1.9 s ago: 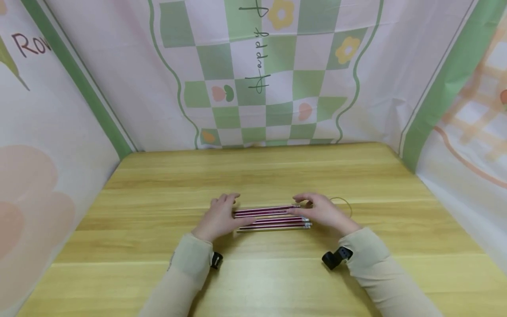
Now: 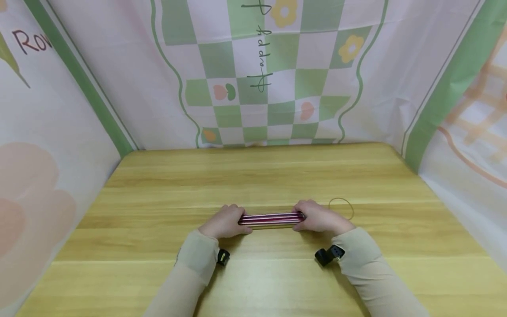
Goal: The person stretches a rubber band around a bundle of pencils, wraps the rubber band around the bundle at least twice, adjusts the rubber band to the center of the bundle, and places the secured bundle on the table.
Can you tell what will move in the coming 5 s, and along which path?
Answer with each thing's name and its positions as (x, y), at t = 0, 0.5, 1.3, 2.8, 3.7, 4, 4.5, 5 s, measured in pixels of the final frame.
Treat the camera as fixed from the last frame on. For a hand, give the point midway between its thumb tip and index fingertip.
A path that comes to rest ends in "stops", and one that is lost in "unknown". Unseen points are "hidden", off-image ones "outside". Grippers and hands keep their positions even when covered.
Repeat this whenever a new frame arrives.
bundle of red and yellow pencils: (272, 219) (272, 220) (271, 213) (278, 205) stops
left hand: (260, 228) (258, 230) (261, 224) (276, 203) stops
right hand: (303, 224) (303, 226) (303, 220) (304, 206) (334, 191) (343, 199) stops

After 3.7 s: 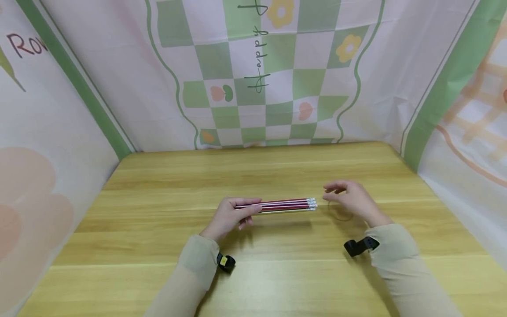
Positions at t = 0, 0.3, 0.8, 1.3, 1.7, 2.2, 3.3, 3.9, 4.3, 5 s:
bundle of red and yellow pencils: (276, 206) (275, 206) (276, 207) (276, 207) (274, 205) (272, 203) (271, 198) (270, 197) (273, 199) (273, 194)
tan rubber band: (341, 210) (341, 210) (341, 212) (339, 212) (329, 208) (321, 192) (301, 195) (301, 195) (300, 194) (295, 184)
left hand: (272, 205) (271, 205) (272, 205) (272, 205) (271, 203) (268, 202) (267, 198) (264, 197) (267, 199) (263, 196)
right hand: (333, 191) (342, 200) (346, 202) (344, 200) (335, 192) (330, 178) (304, 195) (301, 200) (302, 184) (312, 175)

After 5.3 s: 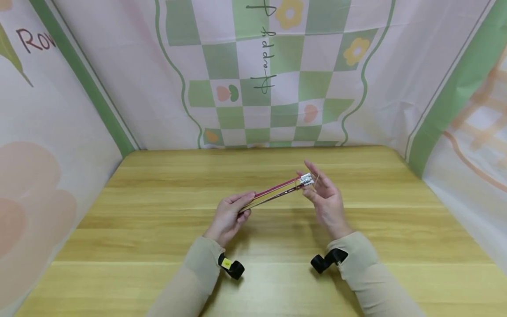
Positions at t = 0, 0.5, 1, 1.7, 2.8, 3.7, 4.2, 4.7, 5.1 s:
bundle of red and yellow pencils: (274, 193) (273, 197) (272, 201) (277, 209) (266, 197) (269, 200) (272, 203) stops
tan rubber band: (305, 182) (302, 187) (301, 192) (306, 206) (288, 189) (297, 194) (301, 200) (300, 199) (300, 204)
left hand: (265, 195) (265, 197) (267, 199) (271, 206) (258, 197) (262, 198) (265, 200) stops
right hand: (315, 176) (305, 187) (301, 191) (308, 191) (309, 185) (305, 194) (312, 203) (315, 198) (308, 205)

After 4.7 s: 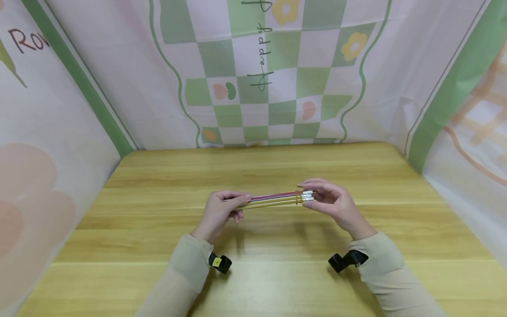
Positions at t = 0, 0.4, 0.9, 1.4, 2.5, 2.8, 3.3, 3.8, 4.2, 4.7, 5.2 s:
bundle of red and yellow pencils: (271, 200) (272, 203) (272, 202) (275, 204) (278, 204) (280, 204) (279, 206) (277, 207) (277, 207) (274, 201) (275, 198)
tan rubber band: (299, 197) (298, 202) (296, 202) (296, 204) (294, 205) (296, 204) (292, 206) (286, 207) (285, 207) (277, 201) (281, 198)
left hand: (262, 198) (264, 199) (264, 199) (268, 199) (272, 200) (274, 200) (276, 201) (277, 202) (278, 202) (268, 197) (268, 200)
right hand: (313, 196) (307, 203) (309, 204) (303, 206) (307, 207) (306, 206) (301, 208) (294, 209) (293, 209) (307, 196) (314, 194)

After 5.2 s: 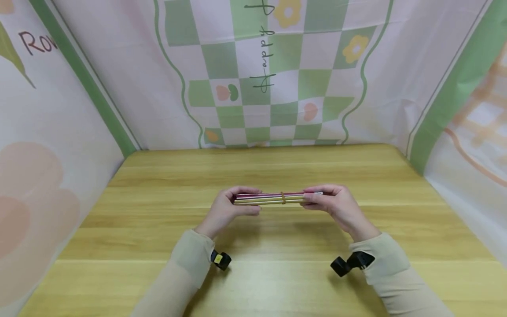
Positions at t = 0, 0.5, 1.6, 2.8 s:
tan rubber band: (283, 198) (283, 198) (279, 197) (275, 204)
left hand: (270, 200) (268, 199) (263, 195) (260, 203)
right hand: (315, 194) (316, 194) (312, 197) (304, 203)

